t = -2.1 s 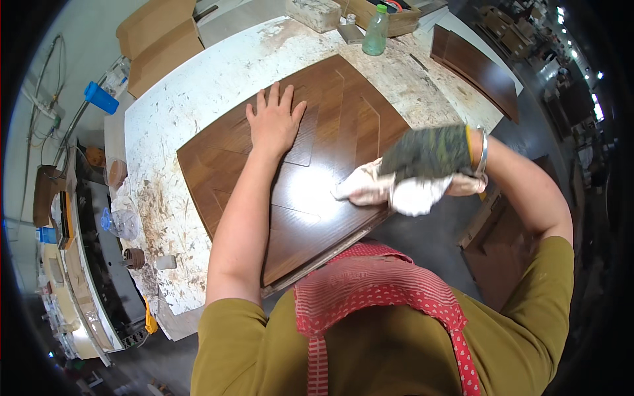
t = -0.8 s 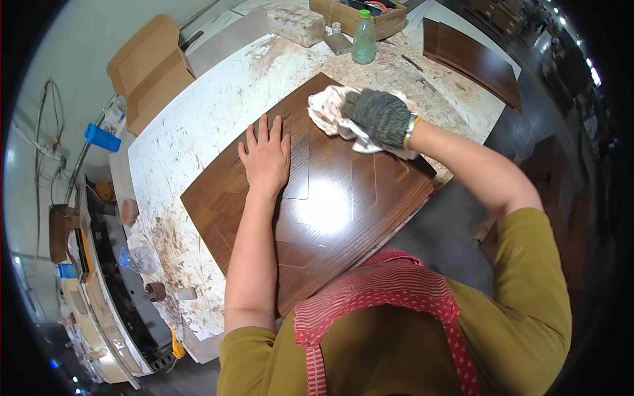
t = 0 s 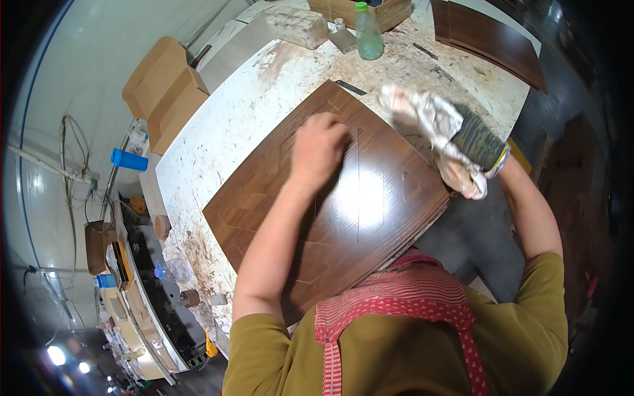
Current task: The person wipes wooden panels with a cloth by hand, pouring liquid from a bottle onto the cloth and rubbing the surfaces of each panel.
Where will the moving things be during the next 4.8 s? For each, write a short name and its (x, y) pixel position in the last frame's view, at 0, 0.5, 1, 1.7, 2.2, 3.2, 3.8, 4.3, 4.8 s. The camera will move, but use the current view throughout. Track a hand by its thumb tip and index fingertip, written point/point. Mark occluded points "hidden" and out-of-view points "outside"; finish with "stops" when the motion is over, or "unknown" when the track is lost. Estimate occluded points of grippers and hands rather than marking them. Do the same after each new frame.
stained white cloth: (436, 134) (317, 148) (328, 236) (423, 272) (544, 172) (517, 170) (465, 142) (492, 97) (459, 122)
grooved patterned wooden panel: (332, 198) (325, 200) (325, 194) (311, 158) (495, 56) (451, 135) (456, 128) (447, 127) (455, 122)
left hand: (342, 134)/(339, 123) (274, 131)/(270, 146) (277, 125)/(268, 142) (204, 18)/(181, 39) unknown
right hand: (435, 127)/(424, 100) (328, 175)/(323, 163) (351, 210)/(332, 194) (421, 269)/(402, 243) (566, 149)/(560, 132) (500, 161)/(494, 155) (460, 180)/(460, 163) (495, 114)/(493, 96) (474, 147)/(465, 129)

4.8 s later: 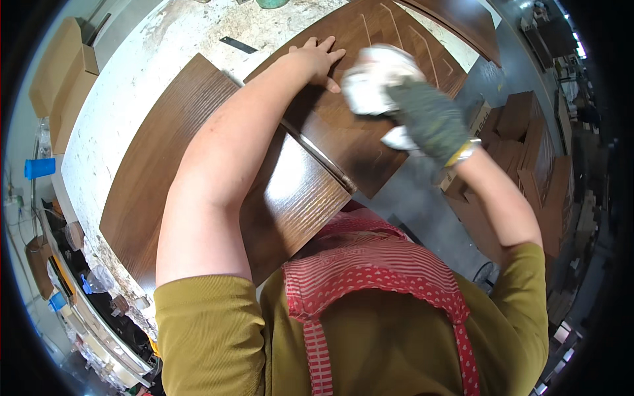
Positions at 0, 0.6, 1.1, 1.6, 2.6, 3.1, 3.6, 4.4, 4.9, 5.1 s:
stained white cloth: (378, 87) (344, 92) (363, 65) (389, 169) (507, 184) (493, 183) (429, 96) (421, 4) outside (459, 114)
left hand: (333, 86)/(338, 51) (330, 84)/(344, 52) (329, 78)/(351, 56) (318, 81)/(340, 55) (315, 84)/(334, 58) (325, 78)/(339, 54) (397, 117)/(386, 97) (266, 96)/(251, 62) (277, 98)/(254, 61) (277, 102)/(254, 65)
right hand: (396, 119)/(385, 96) (382, 139)/(365, 108) (410, 103)/(402, 77) (429, 141)/(418, 131) (484, 153)/(478, 149) (480, 157)/(471, 150) (443, 80)/(435, 67) (431, 26)/(421, 7) (379, 1)/outside (452, 87)/(441, 83)

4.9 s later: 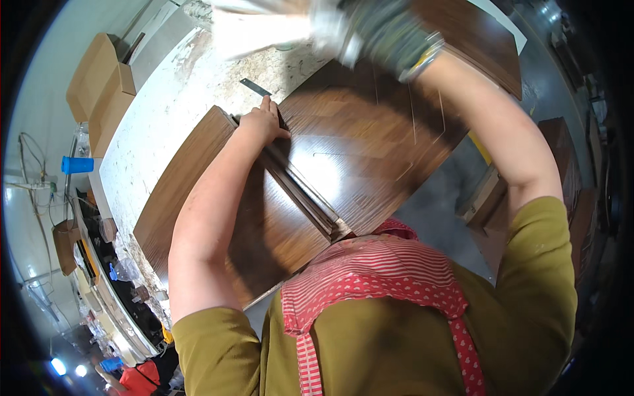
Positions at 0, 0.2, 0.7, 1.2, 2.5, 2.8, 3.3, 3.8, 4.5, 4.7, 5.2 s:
stained white cloth: (287, 25) (462, 158) (453, 210) (425, 150) (432, 155) (430, 141) (427, 151) (433, 149) (359, 146) (339, 163) (285, 175)
thin metal scraper blade: (255, 87) (255, 87) (255, 87) (255, 87) (277, 95) (269, 96) (269, 91) (268, 57) (175, 215) hidden hidden
left hand: (289, 138)/(269, 101) (289, 142)/(269, 105) (294, 136)/(272, 103) (321, 106)/(302, 85) (270, 101)/(273, 99) (272, 98)/(268, 97) (261, 94)/(259, 95) (272, 64)/(273, 58) (180, 222)/(169, 217) (200, 206)/(197, 205) (205, 191)/(203, 190)
right hand: (376, 41)/(378, 33) (455, 129)/(447, 124) (466, 187)/(454, 182) (431, 135)/(422, 120) (442, 133)/(438, 117) (429, 121)/(422, 106) (431, 131)/(427, 116) (438, 130)/(430, 116) (356, 113)/(346, 97) (332, 131)/(325, 115) (292, 188)/(275, 173)

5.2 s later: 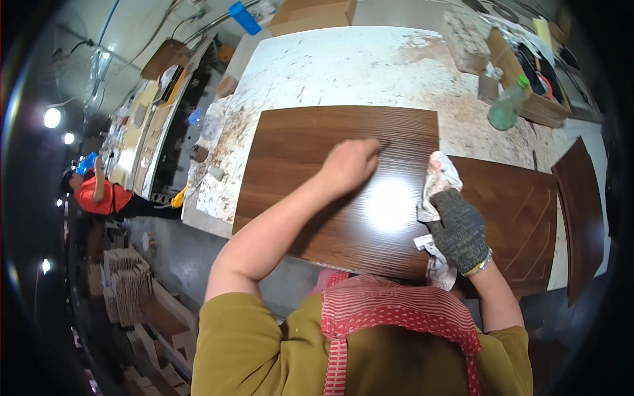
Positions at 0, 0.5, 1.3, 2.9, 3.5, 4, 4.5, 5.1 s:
stained white cloth: (438, 208) (442, 208) (448, 214) (454, 216) (453, 212) (446, 218) (448, 218) (462, 242)
thin metal scraper blade: hidden hidden hidden (236, 127) hidden hidden hidden (342, 91)
left hand: (364, 151)/(361, 148) (265, 118)/(267, 119) (270, 134)/(269, 135) (240, 134)/(238, 135) (246, 227)/(241, 227) (259, 165)/(254, 165) (263, 127)/(262, 126) (325, 82)/(323, 68)
right hand: (432, 221)/(433, 199) (441, 219)/(442, 201) (453, 218)/(455, 196) (460, 213)/(465, 191) (459, 204)/(463, 184) (452, 209)/(456, 188) (454, 215)/(459, 196) (474, 228)/(487, 211)

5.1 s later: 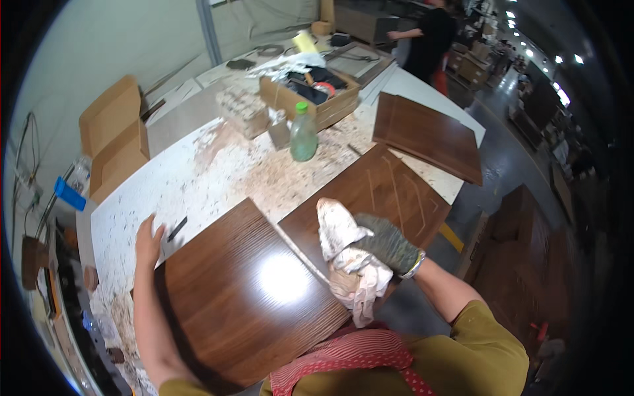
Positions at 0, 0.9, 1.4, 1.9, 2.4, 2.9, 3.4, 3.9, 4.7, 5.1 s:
stained white cloth: (352, 259) (206, 271) (233, 225) (217, 288) (224, 342) (363, 255) (254, 203) (271, 251) (365, 235) (383, 247)
left hand: (161, 229)/(152, 216) (145, 307)/(150, 298) (123, 296)/(127, 282) (151, 275)/(148, 261) (167, 268)/(154, 250) (164, 277)/(153, 260) (159, 288)/(150, 271) (229, 231)/(234, 223) (299, 143)/(293, 140) (295, 128)/(285, 119)
right hand: (349, 244)/(348, 222) (196, 268)/(197, 263) (235, 226)/(241, 219) (222, 294)/(221, 289) (252, 369)/(250, 346) (361, 250)/(367, 240) (257, 205)/(260, 198) (295, 244)/(291, 230) (374, 228)/(356, 215) (395, 246)/(382, 234)

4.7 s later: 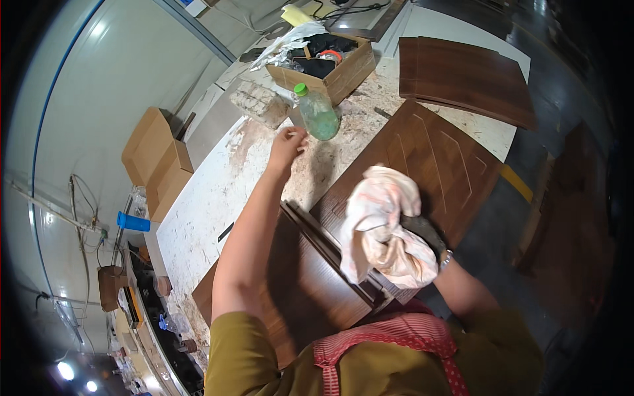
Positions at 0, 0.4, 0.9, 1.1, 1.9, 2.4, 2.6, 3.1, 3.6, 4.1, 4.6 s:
stained white cloth: (384, 228) (415, 234) (332, 207) (304, 222) (289, 241) (294, 230) (300, 226) (359, 207) (331, 205) (258, 342) (268, 341)
green plastic bottle: (318, 113) (312, 114) (259, 199) (220, 231) (214, 226) (224, 236) (239, 213) (245, 167) (253, 165) (253, 165) hidden
left hand: (308, 132)/(305, 129) (308, 113)/(296, 106) (271, 201)/(279, 188) (236, 235)/(243, 222) (229, 232)/(235, 220) (238, 242)/(244, 231) (238, 219)/(238, 205) (243, 172)/(230, 166) (203, 283)/(194, 271) (205, 282)/(201, 273) (211, 276)/(206, 267)
right hand: (392, 220)/(374, 205) (427, 232)/(415, 217) (329, 201)/(333, 158) (303, 210)/(294, 186) (288, 225)/(275, 196) (295, 204)/(284, 192) (304, 205)/(288, 196) (375, 195)/(367, 181) (342, 206)/(335, 190) (281, 359)/(261, 352) (279, 354)/(267, 344)

